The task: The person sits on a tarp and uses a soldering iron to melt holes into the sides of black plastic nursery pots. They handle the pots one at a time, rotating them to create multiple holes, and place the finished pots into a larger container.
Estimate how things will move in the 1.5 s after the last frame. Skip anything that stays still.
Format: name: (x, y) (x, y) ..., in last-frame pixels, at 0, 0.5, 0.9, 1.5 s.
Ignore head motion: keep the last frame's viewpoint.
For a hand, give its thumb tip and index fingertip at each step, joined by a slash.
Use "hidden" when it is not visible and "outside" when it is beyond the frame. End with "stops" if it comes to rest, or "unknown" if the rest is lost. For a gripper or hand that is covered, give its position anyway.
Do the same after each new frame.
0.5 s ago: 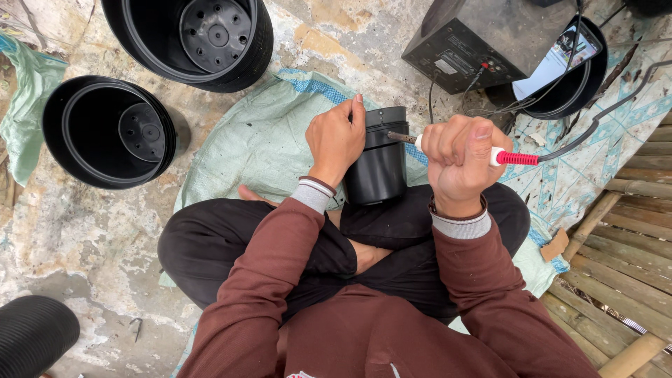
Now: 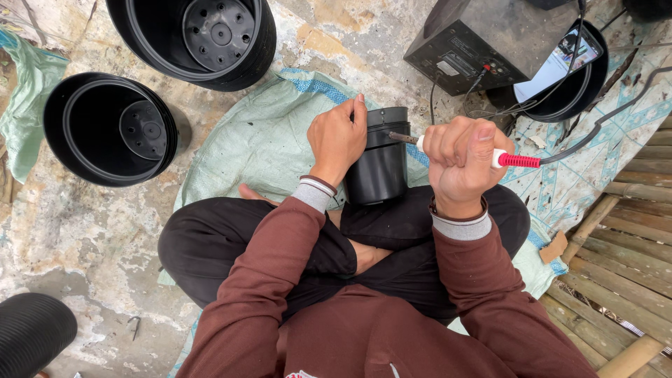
soldering iron with white and red handle: (464, 149) (458, 148) (456, 146) (450, 148)
right hand: (491, 127)/(465, 162) (476, 125)/(455, 160) (475, 119)/(453, 149) (453, 127)/(438, 161)

